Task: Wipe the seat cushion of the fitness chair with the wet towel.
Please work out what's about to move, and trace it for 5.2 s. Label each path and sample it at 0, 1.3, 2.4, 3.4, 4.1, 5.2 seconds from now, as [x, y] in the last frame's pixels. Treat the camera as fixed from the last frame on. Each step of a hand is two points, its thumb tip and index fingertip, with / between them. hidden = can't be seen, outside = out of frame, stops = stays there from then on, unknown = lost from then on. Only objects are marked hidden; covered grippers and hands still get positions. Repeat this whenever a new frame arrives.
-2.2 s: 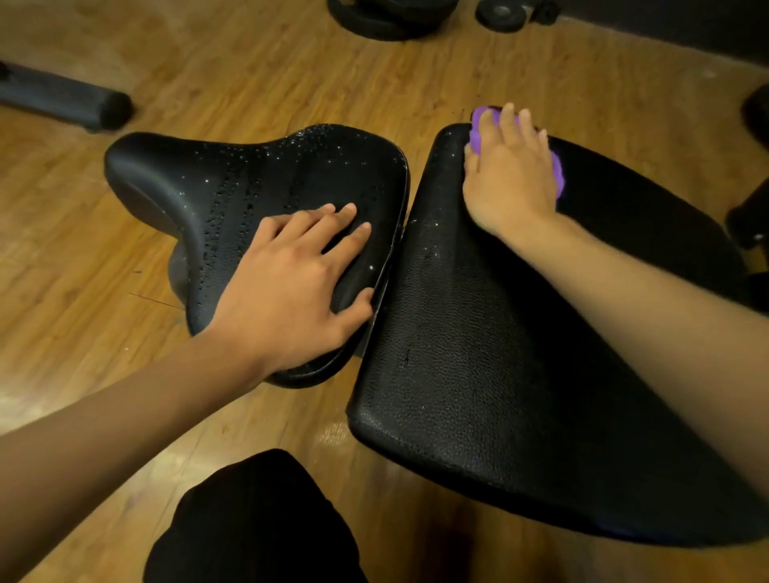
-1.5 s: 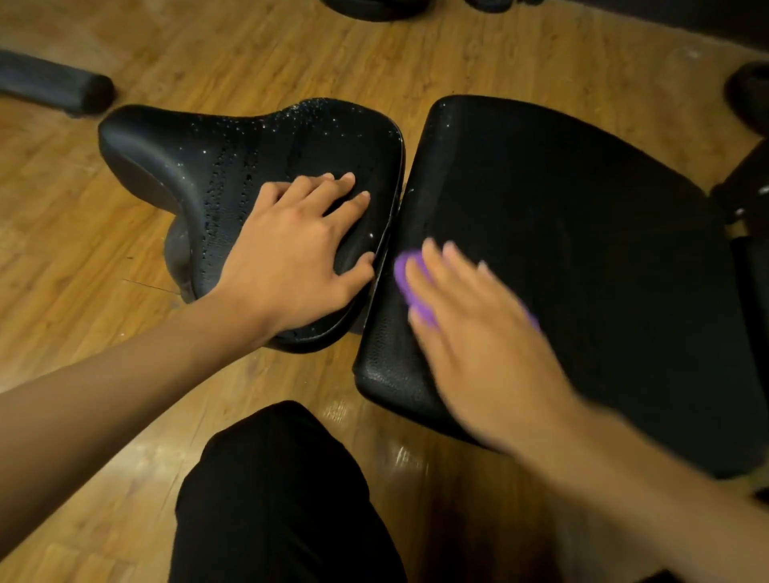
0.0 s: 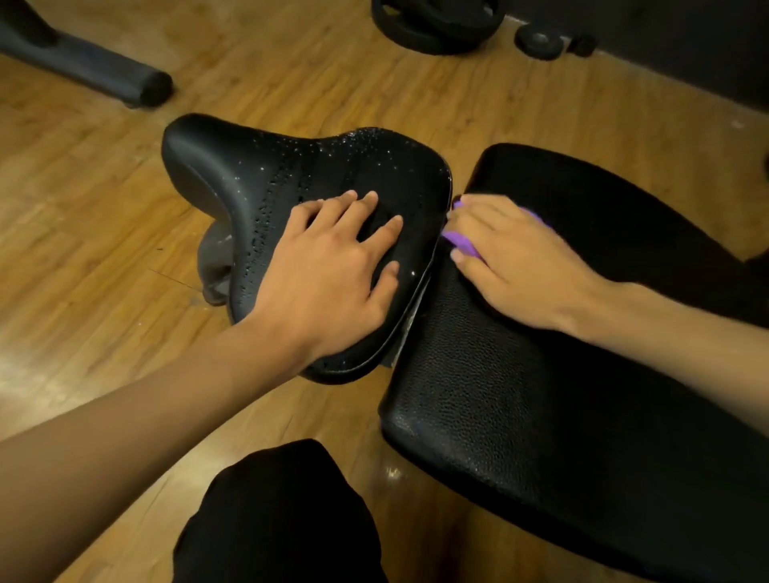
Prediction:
purple and gray towel: [475, 234] [475, 193] [411, 360] [402, 403] [462, 285] [513, 141]
left hand: [391, 260]/[385, 218] [390, 253]/[387, 206] [389, 257]/[388, 203] [394, 266]/[391, 207] [392, 272]/[387, 216] [412, 271]/[418, 224]
right hand: [452, 257]/[451, 247] [464, 196]/[468, 192] [377, 373]/[390, 370] [385, 424]/[382, 374] [454, 292]/[463, 235] [501, 115]/[517, 157]

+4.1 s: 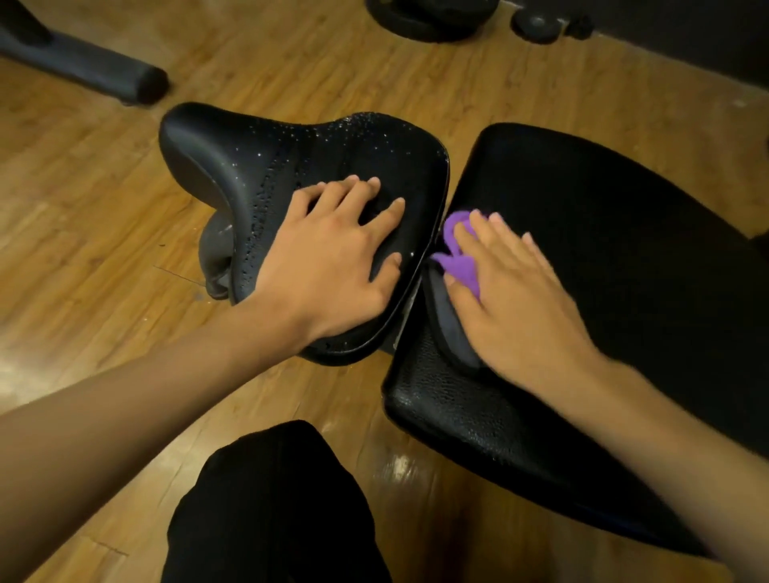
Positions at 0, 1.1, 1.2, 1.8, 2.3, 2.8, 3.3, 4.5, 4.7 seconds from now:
purple and gray towel: [463, 267] [510, 125] [594, 155] [537, 130] [524, 118] [700, 212] [559, 147] hidden hidden
left hand: [393, 255]/[387, 200] [413, 255]/[418, 208] [407, 254]/[412, 206] [407, 256]/[414, 207] [423, 256]/[429, 208] [422, 260]/[426, 214] [413, 256]/[420, 210] [427, 264]/[432, 218] [416, 252]/[422, 209]
right hand: [454, 273]/[463, 218] [498, 100]/[514, 142] [593, 129]/[584, 172] [530, 112]/[523, 145] [508, 88]/[523, 143] [705, 189]/[703, 207] [575, 130]/[557, 145] [605, 127]/[603, 177] [468, 108]/[486, 147]

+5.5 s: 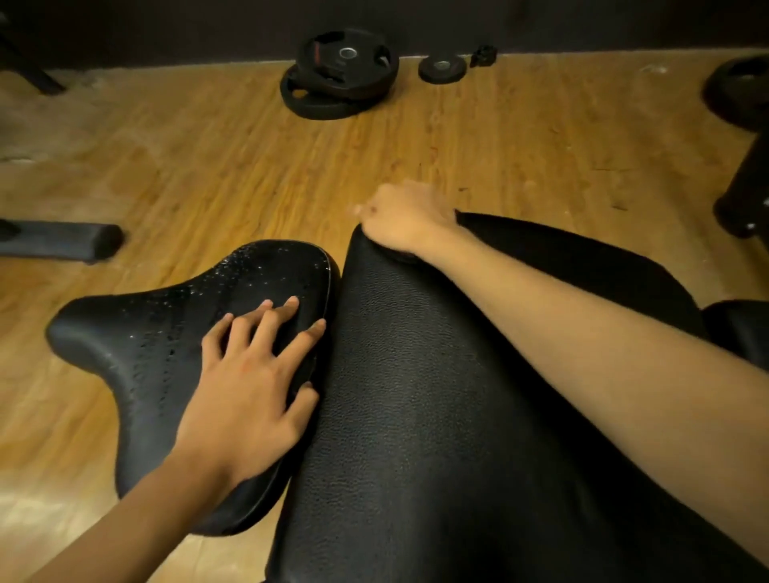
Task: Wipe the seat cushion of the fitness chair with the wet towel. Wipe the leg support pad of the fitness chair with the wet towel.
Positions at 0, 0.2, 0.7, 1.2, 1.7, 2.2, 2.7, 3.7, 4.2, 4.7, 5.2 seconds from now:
purple and gray towel: hidden [361, 222] [366, 217] [372, 212] [311, 252] [228, 359] [249, 385] [282, 304] [263, 266] [266, 238] [262, 290]
left hand: [310, 385]/[318, 328] [295, 389]/[304, 331] [315, 389]/[323, 332] [323, 384]/[328, 326] [211, 390]/[230, 332] [178, 411]/[209, 353] [186, 409]/[219, 352] [187, 403]/[221, 350] [187, 397]/[221, 351] [181, 398]/[219, 350] [180, 401]/[216, 354]
right hand: [359, 204]/[385, 231] [343, 212]/[362, 231] [528, 200]/[546, 248] [343, 232]/[363, 217] [262, 266]/[298, 245] [192, 393]/[247, 337] [200, 436]/[262, 382] [240, 323]/[277, 288] [245, 282]/[262, 226] [250, 241]/[270, 227] [239, 299]/[275, 253]

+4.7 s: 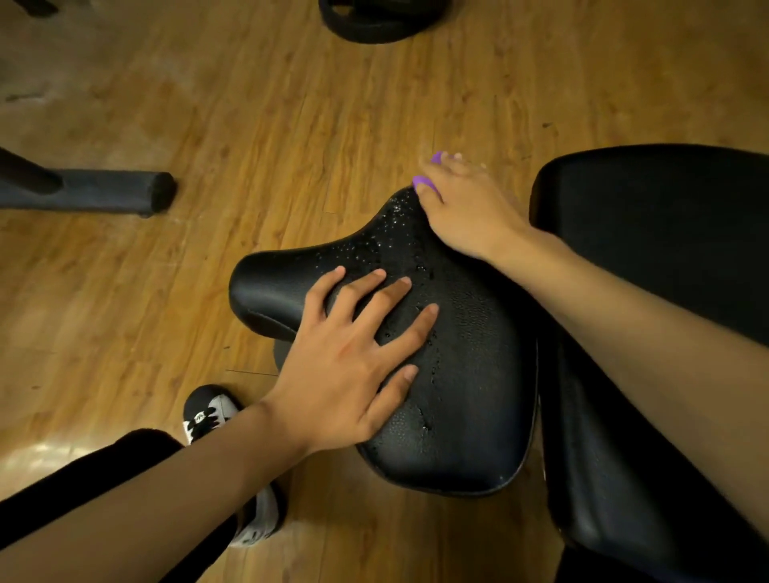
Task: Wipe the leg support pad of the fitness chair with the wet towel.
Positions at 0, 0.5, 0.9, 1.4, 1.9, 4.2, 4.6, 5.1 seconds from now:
purple and gray towel: [430, 178] [457, 238] [456, 184] [453, 172] [382, 187] hidden hidden hidden
left hand: [410, 359]/[421, 306] [408, 362]/[416, 310] [411, 360]/[420, 306] [412, 361]/[421, 307] [429, 379]/[421, 303] [432, 408]/[417, 327] [425, 407]/[413, 324] [423, 408]/[411, 328]
right hand: [422, 182]/[426, 166] [439, 249]/[463, 195] [447, 179]/[461, 191] [448, 170]/[457, 175] [366, 189]/[373, 181] unknown

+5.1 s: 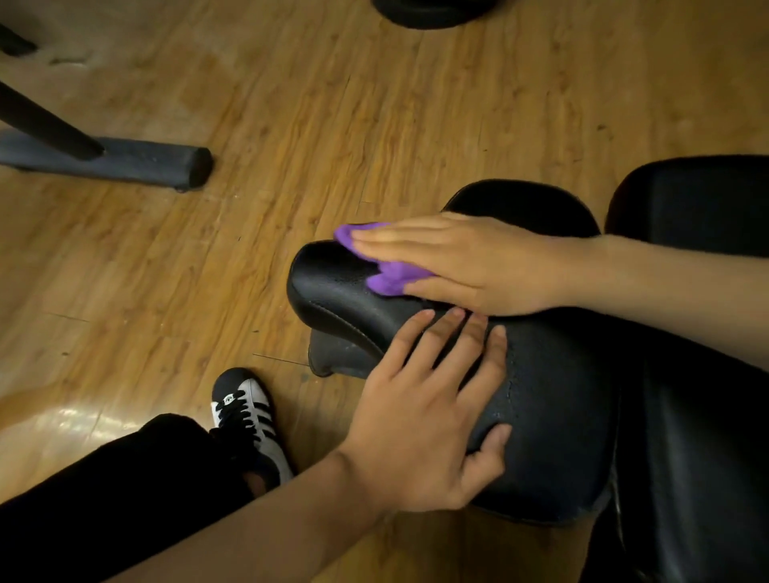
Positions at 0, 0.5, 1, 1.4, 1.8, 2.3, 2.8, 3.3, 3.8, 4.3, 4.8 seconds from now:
purple and gray towel: hidden [427, 226] [482, 217] [499, 193] [532, 191] [570, 251] [555, 222] [534, 162] [486, 168] [544, 198] [559, 233]
left hand: [497, 425]/[485, 336] [504, 435]/[480, 341] [522, 456]/[474, 345] [519, 412]/[488, 315] [524, 409]/[497, 312] [534, 406]/[502, 314] [529, 407]/[501, 313] [535, 403]/[510, 308] [533, 408]/[509, 315] [525, 411]/[500, 321] [528, 406]/[502, 319]

